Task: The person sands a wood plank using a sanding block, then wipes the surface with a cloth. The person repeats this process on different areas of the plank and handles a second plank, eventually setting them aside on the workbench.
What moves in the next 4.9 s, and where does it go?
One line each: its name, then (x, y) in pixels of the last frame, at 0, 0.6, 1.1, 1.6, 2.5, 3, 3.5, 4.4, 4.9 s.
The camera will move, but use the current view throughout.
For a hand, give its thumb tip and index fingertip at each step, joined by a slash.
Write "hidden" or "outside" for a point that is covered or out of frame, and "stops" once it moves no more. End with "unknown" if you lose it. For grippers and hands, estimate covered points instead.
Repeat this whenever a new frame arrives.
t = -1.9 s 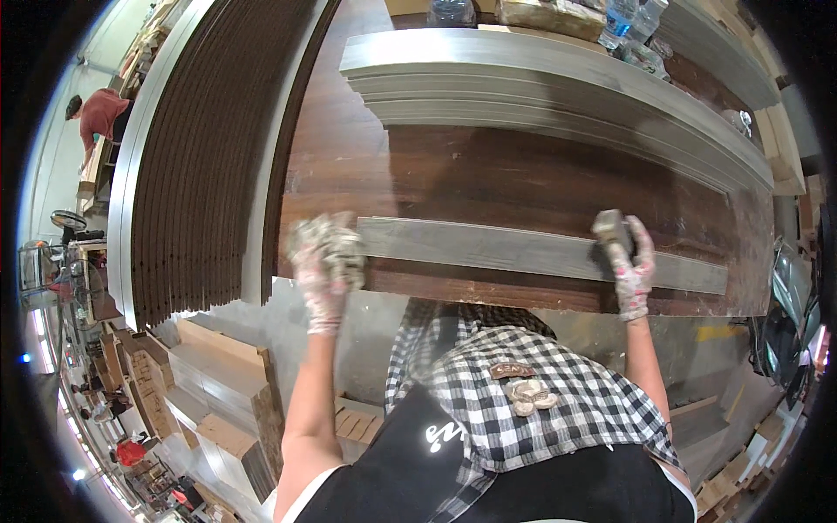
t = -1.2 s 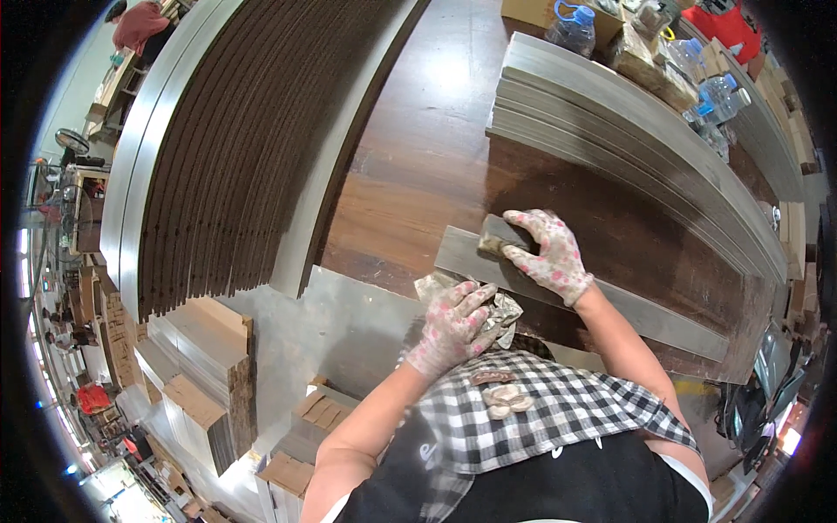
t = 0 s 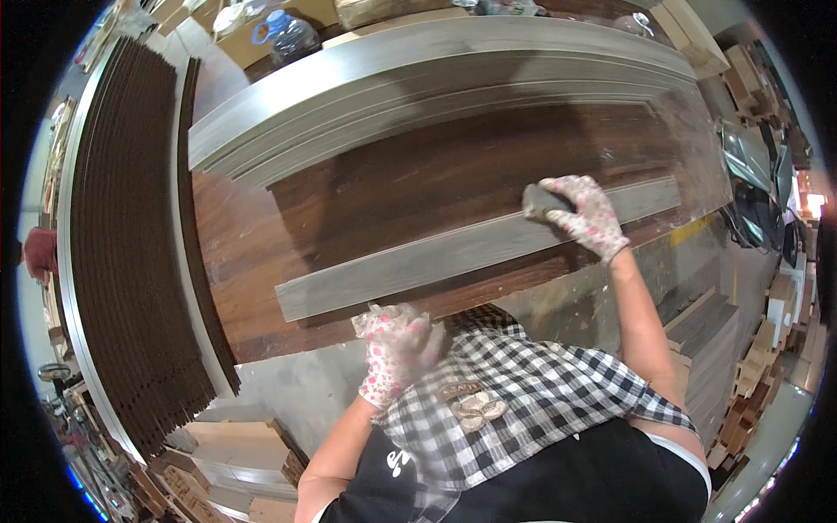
sanding block: (544, 204) (549, 216) (608, 193) (668, 177) (653, 211) (572, 235) (445, 281) (375, 292) (433, 273)
crumpled stained cloth: (403, 333) (453, 306) (447, 314) (440, 315) (442, 312) (451, 307) (359, 365) (365, 378) (392, 366)
long gray wood plank: (481, 246) (528, 232) (543, 232) (552, 222) (561, 221) (548, 231) (493, 255) stops
left hand: (436, 331)/(427, 331) (456, 288)/(444, 225) (432, 298)/(430, 241) (435, 295)/(421, 239) (437, 289)/(428, 237) (453, 290)/(440, 229) (333, 346)/(328, 336) (342, 365)/(341, 355) (362, 349)/(367, 343)
right hand: (545, 212)/(543, 183) (552, 223)/(549, 197) (610, 203)/(606, 182) (670, 185)/(672, 165) (647, 214)/(668, 203) (561, 245)/(590, 216) (443, 296)/(456, 259) (386, 306)/(371, 275) (438, 291)/(444, 251)

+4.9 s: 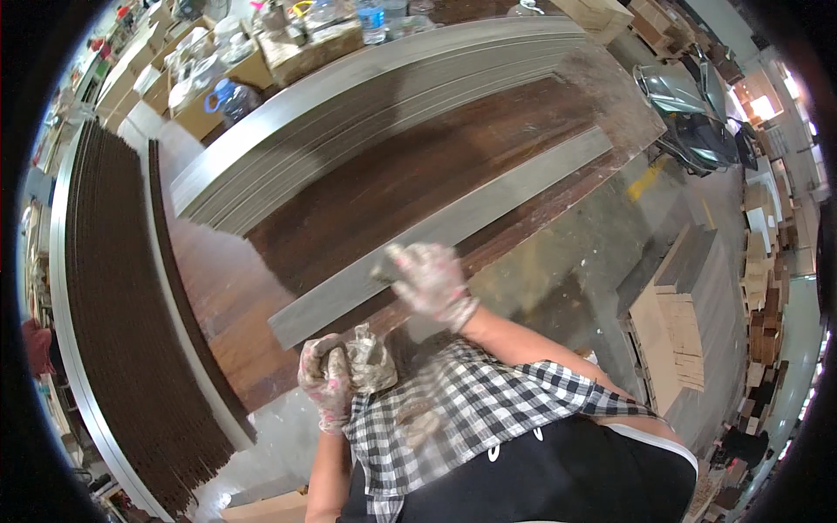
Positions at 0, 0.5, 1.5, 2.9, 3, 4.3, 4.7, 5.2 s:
sanding block: (387, 268) (596, 165) (475, 152) hidden hidden (372, 134) (371, 148) (367, 167)
crumpled stained cloth: (368, 361) (369, 328) (263, 314) hidden hidden (351, 169) (355, 183) (343, 199)
long gray wood plank: (447, 228) (447, 228) (447, 228) (408, 224) (404, 229) (160, 288) (169, 265) (162, 253)
left hand: (336, 351)/(338, 343) (335, 322)/(335, 307) (264, 328)/(251, 313) (335, 273)/(319, 258) (347, 269)/(325, 246) (190, 312)/(165, 330) (190, 283)/(163, 296) (177, 271)/(154, 278)
right hand: (397, 284)/(392, 245) (589, 161)/(605, 155) (473, 156)/(490, 133) (585, 113)/(591, 97) (596, 114)/(597, 99) (381, 157)/(399, 91) (372, 170)/(394, 119) (370, 180)/(384, 138)

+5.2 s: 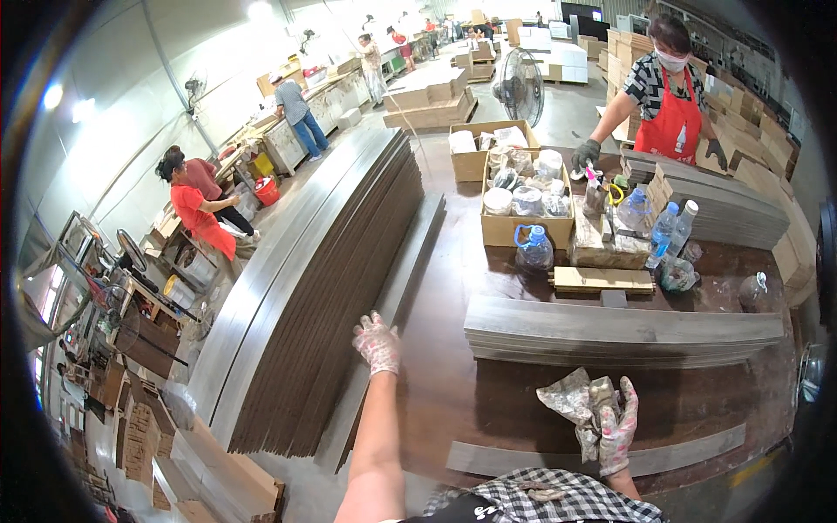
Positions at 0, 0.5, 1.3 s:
sanding block: (603, 396) (606, 391) (696, 317)
crumpled stained cloth: (573, 405) (578, 403) (672, 350)
left hand: (393, 330)/(369, 314) (404, 322)/(388, 303) outside
right hand: (602, 408)/(623, 381) (607, 401)/(626, 373) (702, 334)/(716, 291)

